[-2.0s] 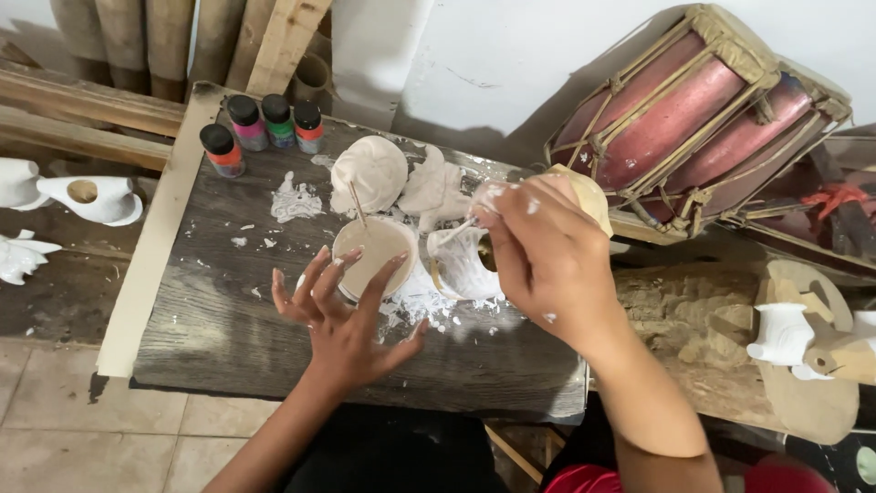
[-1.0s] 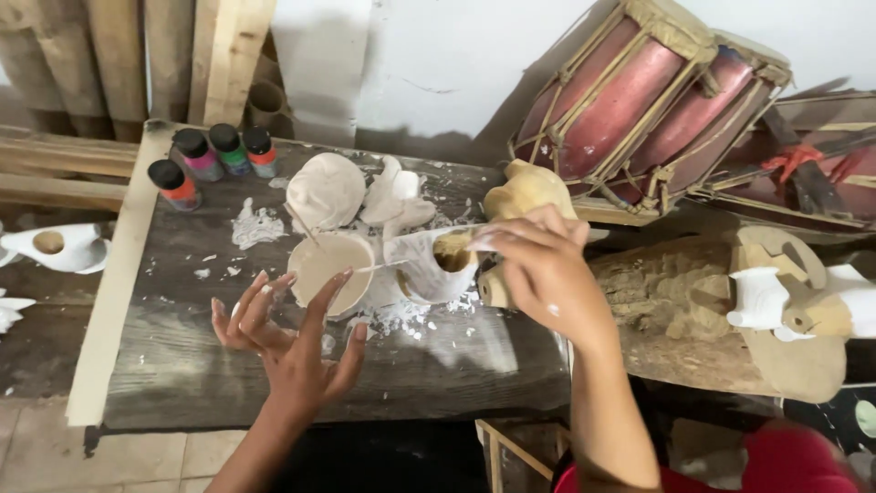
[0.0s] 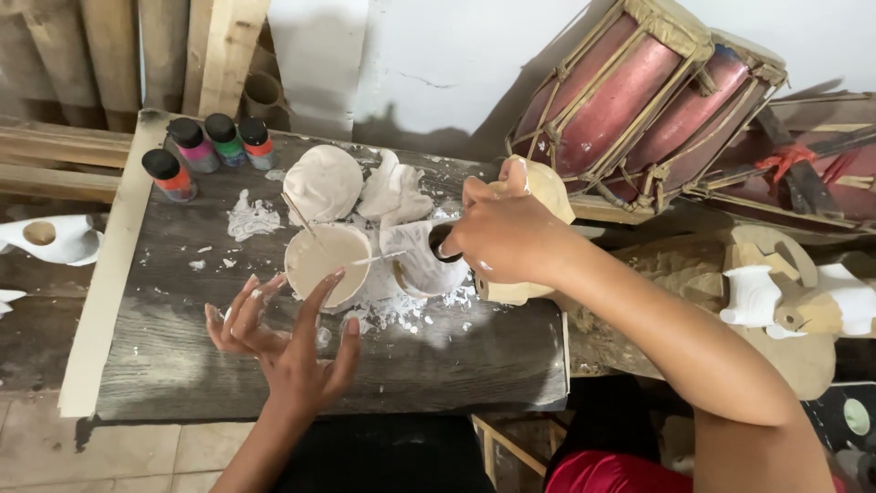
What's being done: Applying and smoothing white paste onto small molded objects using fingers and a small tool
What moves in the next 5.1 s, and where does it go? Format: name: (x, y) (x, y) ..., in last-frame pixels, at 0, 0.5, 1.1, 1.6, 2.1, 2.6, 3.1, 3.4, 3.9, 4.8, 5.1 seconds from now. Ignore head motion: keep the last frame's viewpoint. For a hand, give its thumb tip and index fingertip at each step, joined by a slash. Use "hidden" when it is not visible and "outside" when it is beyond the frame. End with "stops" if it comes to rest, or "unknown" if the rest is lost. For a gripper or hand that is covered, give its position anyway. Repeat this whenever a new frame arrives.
paste-covered thin brush: (383, 256) (383, 256) (383, 256) (383, 256) (369, 275) (352, 287) (316, 268) (299, 261) (292, 265) (493, 239) (504, 246)
paste-coated wooden puppet torso: (424, 256) (422, 235) (418, 247) (417, 256) (405, 230) stops
cup of white paste: (327, 266) (327, 266) (327, 266) (327, 266) (331, 269) (318, 274) (305, 272) (298, 273) (294, 270) (299, 240) (299, 240)
left hand: (351, 315)/(335, 278) (350, 313)/(335, 276) (342, 315)/(321, 272) (340, 313)/(317, 273) (362, 306)/(256, 253) (360, 304)/(227, 250) (351, 300)/(229, 250) (360, 299)/(221, 252) (356, 300)/(225, 255) (385, 323)/(309, 252) (385, 305)/(387, 254)
right hand: (493, 252)/(462, 265) (464, 220)/(481, 232) (443, 237)/(463, 245) (455, 227)/(438, 245) (394, 269)/(397, 265) (358, 300)/(365, 289) (320, 252)/(334, 261) (302, 272)/(312, 272) (297, 274)/(308, 270) (551, 201)/(537, 201) (557, 218)/(543, 218)

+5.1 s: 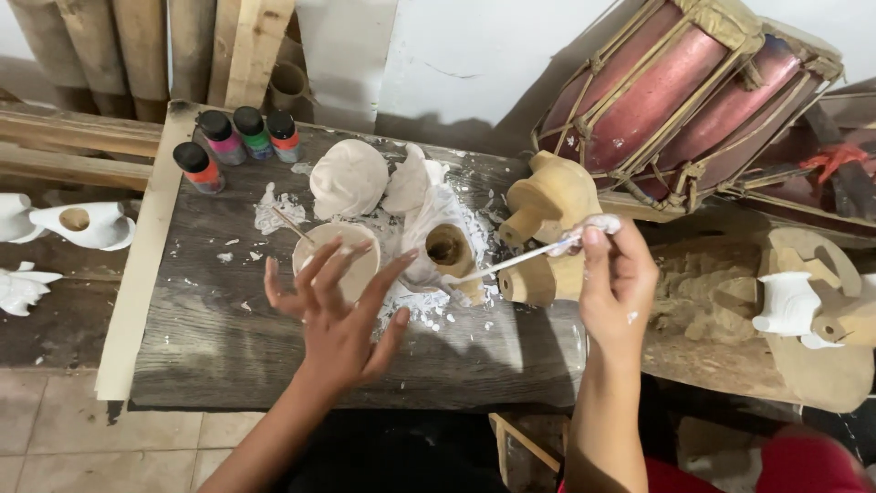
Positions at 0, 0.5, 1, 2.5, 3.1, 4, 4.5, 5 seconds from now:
paste-covered thin brush: (531, 255) (525, 254) (506, 280) (516, 257) (535, 263) (552, 252) (554, 249) (363, 250)
paste-coated wooden puppet torso: (438, 248) (441, 249) (443, 250) (445, 247) (445, 246) (448, 245) (446, 243) (441, 230)
left hand: (409, 315)/(412, 263) (411, 279)/(437, 253) (412, 278)/(438, 249) (416, 281)/(437, 248) (415, 280)/(436, 251) (419, 284)/(438, 257) (416, 286)/(439, 247) (299, 314)/(311, 243)
right hand: (589, 228)/(573, 227) (585, 240)/(570, 237) (559, 267)/(543, 268) (577, 248)/(554, 249) (600, 258)/(582, 256) (614, 255)/(598, 252) (615, 253)/(596, 249) (379, 259)/(369, 252)

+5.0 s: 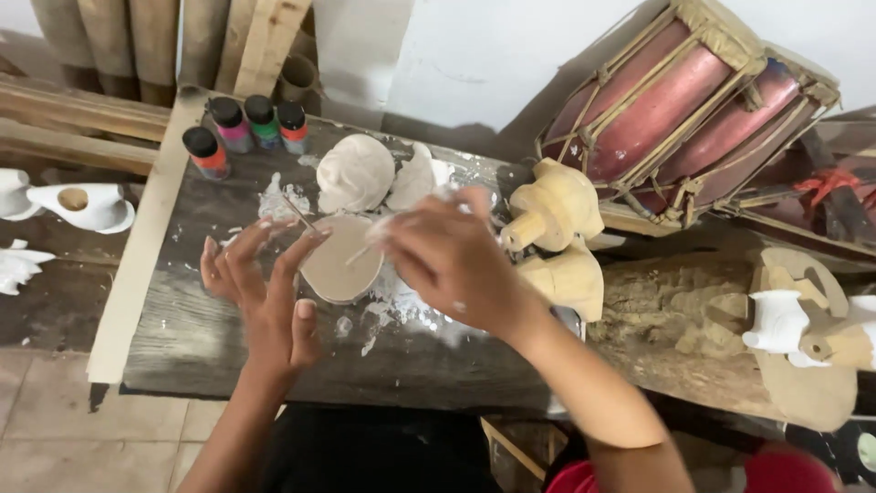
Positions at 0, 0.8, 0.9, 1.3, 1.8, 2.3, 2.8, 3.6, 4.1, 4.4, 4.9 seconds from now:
paste-covered thin brush: (370, 242) (356, 236) (372, 234) (518, 237) (534, 255) (542, 266) (539, 286) (547, 280) (559, 300) (545, 264) (557, 301)
paste-coated wooden puppet torso: (447, 228) (440, 208) (440, 208) (440, 208) (452, 243) stops
left hand: (305, 301)/(319, 233) (300, 303)/(308, 231) (308, 302)/(319, 228) (314, 303)/(336, 230) (422, 291)/(437, 246) (430, 286)/(446, 255) stops
right hand: (386, 252)/(376, 245) (363, 231)/(346, 236) (390, 214)/(375, 214) (582, 208)/(559, 203) (599, 238)/(581, 241) (610, 264)/(589, 262) (603, 289)/(579, 289) (611, 283)/(594, 278) (623, 302)/(600, 300) (617, 266)/(594, 264) (627, 303)/(601, 305)

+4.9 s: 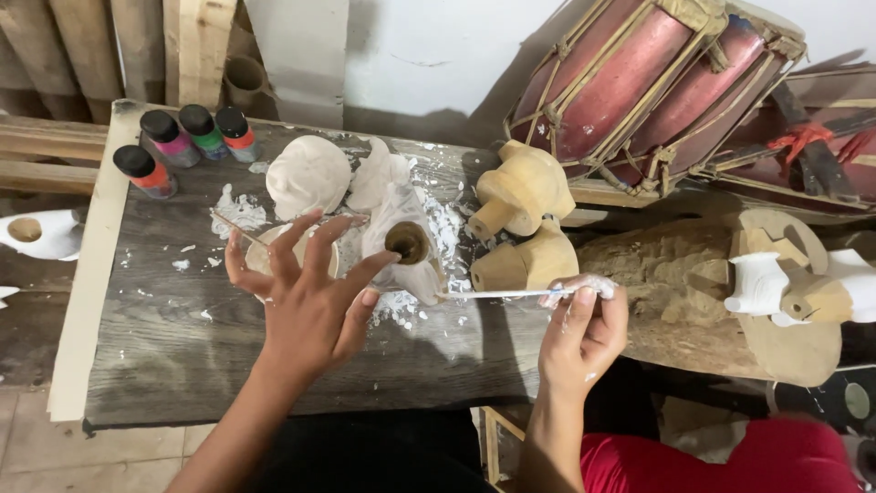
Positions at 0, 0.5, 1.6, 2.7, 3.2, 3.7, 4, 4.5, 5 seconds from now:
paste-covered thin brush: (520, 293) (519, 253) (524, 278) (525, 259) (513, 244) (521, 271) (530, 288) (520, 297) (533, 308)
right hand: (590, 289)/(566, 292) (583, 249)/(565, 255) (581, 290)/(571, 281) (580, 264)/(563, 259) (577, 245)/(561, 243) (578, 272)/(563, 266) (590, 290)/(577, 283) (578, 307)/(565, 299) (591, 322)/(582, 314)

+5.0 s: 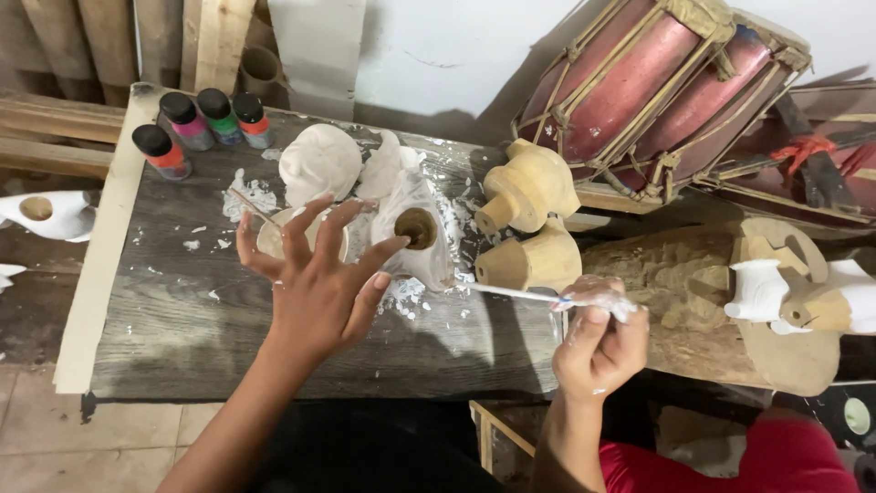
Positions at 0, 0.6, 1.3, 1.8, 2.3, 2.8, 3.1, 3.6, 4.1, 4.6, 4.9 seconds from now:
paste-covered thin brush: (539, 297) (331, 235) (424, 224) (487, 217) (515, 259) (520, 266) (528, 260) (527, 268) (525, 264) (523, 288) (528, 304)
paste-coated wooden puppet torso: (413, 233) (403, 221) (403, 221) (403, 221) (403, 221) (418, 224) (421, 223) (425, 222) (427, 220) (423, 224) (422, 227)
left hand: (385, 274)/(402, 247) (269, 308)/(264, 239) (292, 303)/(272, 253) (316, 307)/(307, 259) (397, 309)/(401, 262) (401, 306)/(401, 260) (405, 305)/(405, 258) (407, 300)/(402, 254) (415, 297)/(411, 247) (408, 295)/(405, 247) (404, 302)/(404, 254)
right hand: (596, 311)/(587, 305) (358, 241)/(348, 257) (334, 244)/(328, 262) (521, 197)/(501, 198) (577, 242)/(563, 243) (575, 248)/(560, 247) (582, 245)/(566, 242) (577, 258)/(564, 258) (578, 255)/(565, 253) (588, 281)/(570, 276) (585, 317)/(572, 314)

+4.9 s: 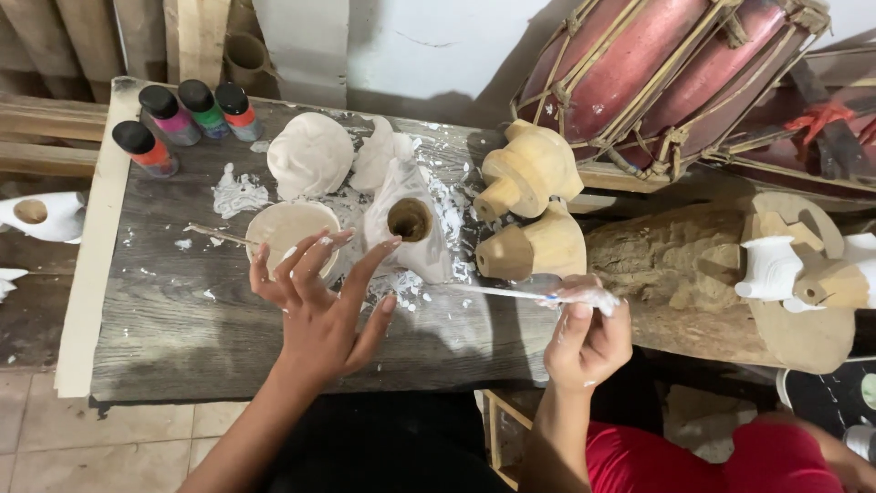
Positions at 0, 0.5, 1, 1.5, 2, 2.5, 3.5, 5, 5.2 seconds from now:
paste-covered thin brush: (528, 294) (537, 281) (524, 304) (529, 306) (537, 307) (534, 305) (530, 313) (523, 274) (530, 280)
left hand: (397, 299)/(395, 249) (391, 308)/(382, 261) (382, 305)/(377, 259) (384, 305)/(377, 255) (387, 301)/(380, 254) (396, 302)/(389, 252) (396, 298)/(393, 251) (403, 252)/(398, 240) (404, 250)/(398, 241)
right hand: (588, 307)/(574, 303) (606, 302)/(591, 294) (584, 315)/(568, 308) (592, 336)/(576, 326) (607, 337)/(592, 327) (584, 322)/(566, 312) (584, 334)/(566, 323) (570, 284)/(559, 276) (579, 294)/(570, 286)

